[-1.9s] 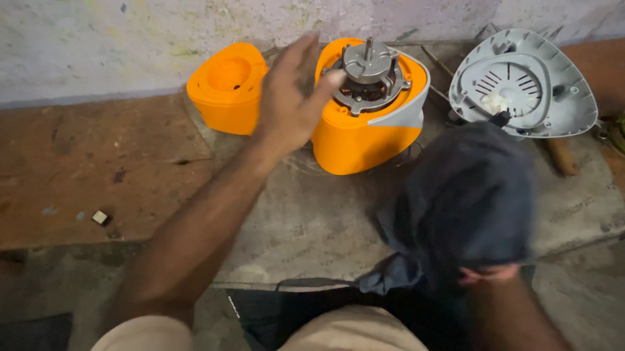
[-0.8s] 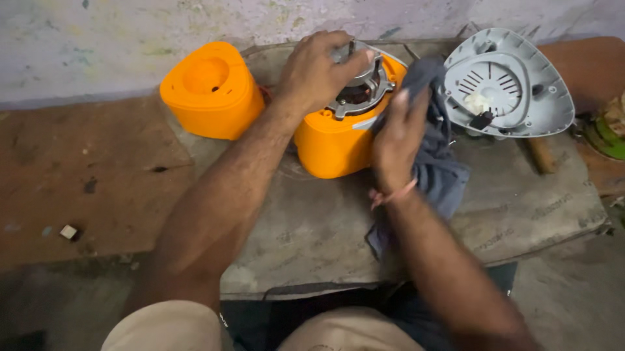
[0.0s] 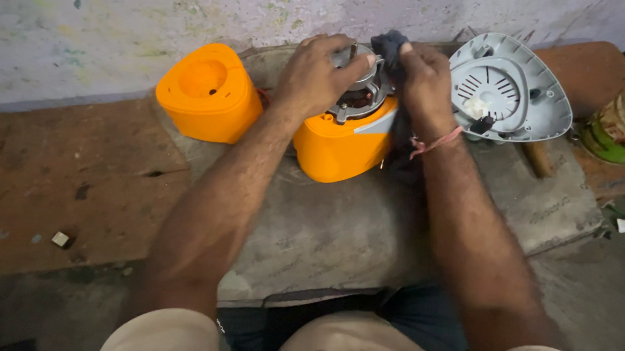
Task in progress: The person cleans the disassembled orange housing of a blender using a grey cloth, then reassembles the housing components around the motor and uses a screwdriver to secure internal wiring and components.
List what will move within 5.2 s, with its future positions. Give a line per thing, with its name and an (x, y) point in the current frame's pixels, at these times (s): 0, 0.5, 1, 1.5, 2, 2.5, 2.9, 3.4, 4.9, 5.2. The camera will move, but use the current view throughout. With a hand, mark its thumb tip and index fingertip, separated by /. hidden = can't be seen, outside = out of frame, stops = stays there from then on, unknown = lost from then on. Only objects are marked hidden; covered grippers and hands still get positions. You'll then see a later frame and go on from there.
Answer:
grey cloth: (398, 107) (400, 156) (414, 83) (417, 101) (385, 84) (374, 73) (381, 79) (383, 87) (423, 147) (422, 146)
left hand: (368, 64)/(347, 43) (365, 63)/(343, 42) (366, 63)/(346, 44) (366, 82)/(349, 26) (344, 94)/(345, 47) (344, 92)/(340, 42) (341, 102)/(342, 48) (340, 81)/(336, 39) (359, 59)/(357, 33) (352, 55)/(364, 43)
right hand: (408, 47)/(391, 63) (331, 164)/(360, 139) (388, 81)/(393, 63) (450, 76)/(431, 77) (363, 82)/(373, 42) (355, 88)/(360, 73) (363, 96)/(371, 67) (306, 100)/(319, 57) (427, 143)/(429, 131) (427, 143)/(428, 132)

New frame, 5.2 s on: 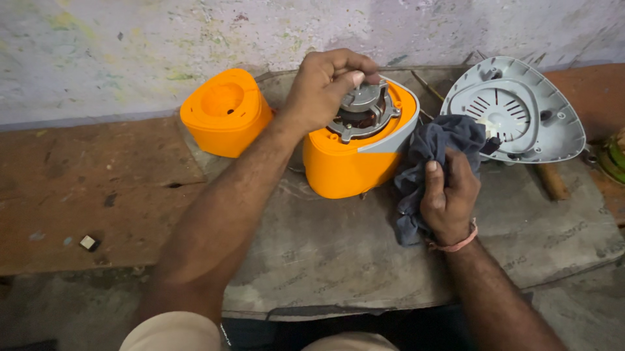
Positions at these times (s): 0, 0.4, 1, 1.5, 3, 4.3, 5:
grey cloth: (430, 164) (429, 164) (427, 164) (425, 134) (421, 165) (438, 148) (426, 156)
left hand: (361, 76)/(373, 66) (369, 80)/(374, 57) (373, 79)/(348, 44) (373, 104)/(360, 76) (375, 106)/(361, 67) stops
right hand: (435, 161)/(435, 150) (432, 161)/(434, 151) (435, 162)/(436, 151) (414, 136)/(425, 113) (360, 62)/(349, 54) (391, 132)/(407, 109) (366, 155)/(399, 132)

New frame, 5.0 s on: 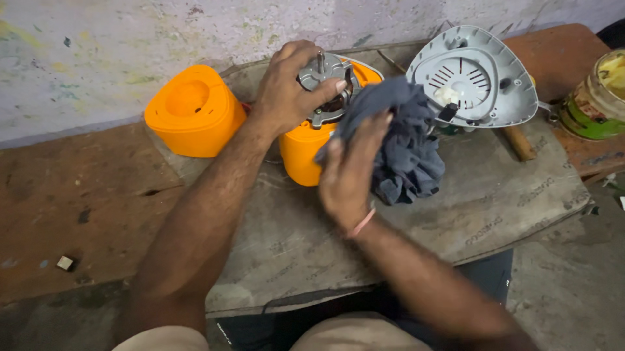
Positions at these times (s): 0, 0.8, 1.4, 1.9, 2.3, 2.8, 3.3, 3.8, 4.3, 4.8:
grey cloth: (393, 137) (393, 126) (356, 157) (349, 154) (376, 141) (394, 110) (386, 136) (418, 134) (393, 151) (437, 129)
orange blender top cover: (194, 111) (194, 111) (194, 111) (194, 111) (194, 111) (194, 111) (194, 111) (201, 112) (256, 91) (400, 56)
left hand: (338, 88)/(319, 53) (342, 88)/(321, 50) (343, 92)/(321, 56) (343, 94)/(324, 60) (344, 91)/(321, 55) (340, 87)/(317, 49) (279, 61)/(264, 32) (180, 102)/(150, 95) (235, 100)/(181, 76) (397, 125)/(321, 46)
right hand: (335, 142)/(364, 115) (347, 121)/(381, 90) (302, 197)/(296, 182) (315, 196)/(297, 179) (359, 176)/(348, 150) (362, 110)/(389, 88) (376, 161)/(377, 157) (449, 140)/(432, 131) (394, 172)/(383, 152) (427, 106)/(446, 67)

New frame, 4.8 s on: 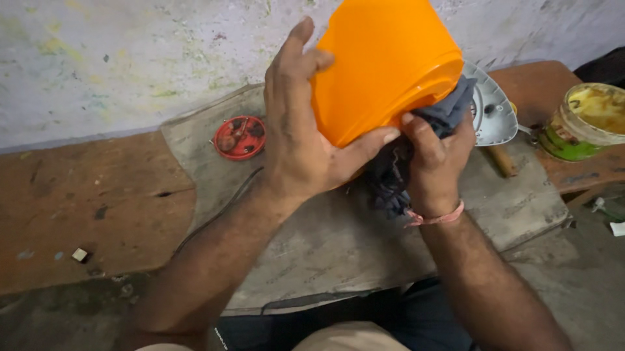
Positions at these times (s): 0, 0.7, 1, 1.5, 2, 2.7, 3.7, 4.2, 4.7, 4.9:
grey cloth: (420, 137) (447, 128) (435, 139) (403, 160) (389, 170) (423, 105) (390, 134) (475, 101) (388, 151) (371, 148)
orange blender top cover: (381, 66) (375, 74) (400, 74) (396, 70) (395, 61) (344, 29) (375, 48) (330, 36) (353, 41) (347, 46)
left hand: (383, 128)/(321, 58) (358, 114)/(344, 99) (381, 114)/(359, 97) (380, 76)/(348, 85) (373, 87)/(339, 84) (309, 42)/(315, 50) (347, 92)/(318, 87) (258, 43)/(282, 41) (319, 89)/(315, 68) (314, 75)/(311, 74)
right hand: (410, 116)/(427, 84) (498, 114)/(462, 85) (440, 128)/(430, 74) (406, 144)/(383, 101) (406, 134)/(391, 79) (385, 145)/(393, 106) (363, 152)/(357, 102) (502, 91)/(480, 83) (443, 105)/(422, 82) (369, 143)/(366, 103)

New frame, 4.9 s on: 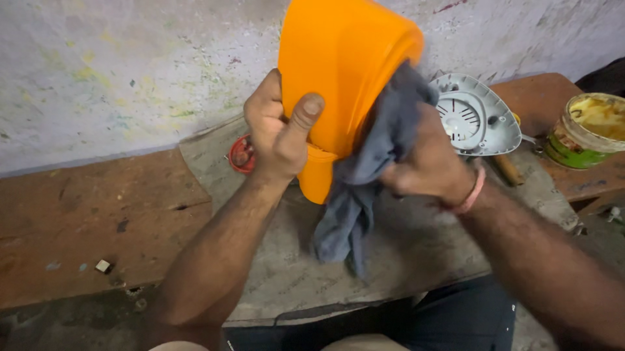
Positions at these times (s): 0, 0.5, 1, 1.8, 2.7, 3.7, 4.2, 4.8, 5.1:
grey cloth: (371, 161) (376, 148) (387, 135) (442, 154) (380, 164) (390, 166) (458, 180) (455, 109) (427, 207)
orange blender top cover: (344, 70) (333, 71) (328, 74) (332, 72) (348, 81) (353, 83) (384, 84) (379, 84) (403, 94)
left hand: (315, 96)/(314, 95) (300, 95)/(304, 91) (288, 95)/(303, 86) (257, 80)/(284, 64) (318, 107)/(316, 109) (330, 94)/(331, 101) (358, 95)/(374, 86) (403, 129)/(405, 140) (380, 106)/(405, 113)
right hand: (369, 156)/(365, 120) (366, 164)/(364, 126) (366, 154)/(360, 108) (456, 128)/(472, 87) (373, 172)/(371, 136) (399, 152)/(399, 142) (415, 193)/(417, 154) (417, 105)/(421, 93) (390, 187)/(391, 161)

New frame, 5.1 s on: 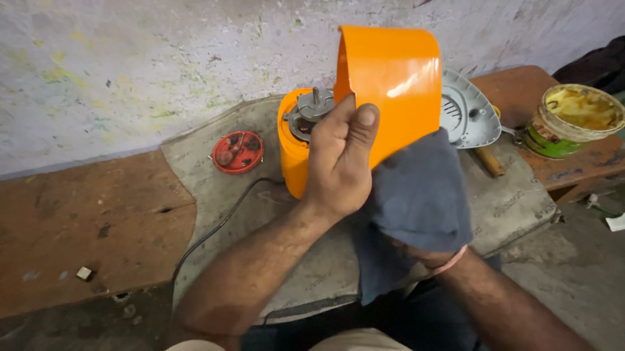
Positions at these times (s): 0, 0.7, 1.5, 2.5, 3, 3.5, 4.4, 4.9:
grey cloth: (415, 200) (440, 134) (463, 135) (434, 178) (425, 189) (420, 149) (439, 235) (406, 215)
orange blender top cover: (391, 90) (404, 76) (413, 119) (383, 167) (378, 175) (373, 174) (392, 193) (358, 210)
left hand: (368, 101)/(393, 108) (392, 114)/(405, 135) (409, 149)/(385, 167) (374, 169)/(360, 160) (363, 178)/(346, 193) (376, 187)/(351, 188) (317, 197)/(334, 183) (340, 205)/(335, 177)
right hand: (379, 181)/(379, 156) (398, 150)/(401, 132) (463, 59)/(446, 64) (438, 147)/(421, 118) (429, 129)/(407, 126) (401, 161)/(404, 158) (458, 145)/(416, 136) (386, 196)/(383, 182)

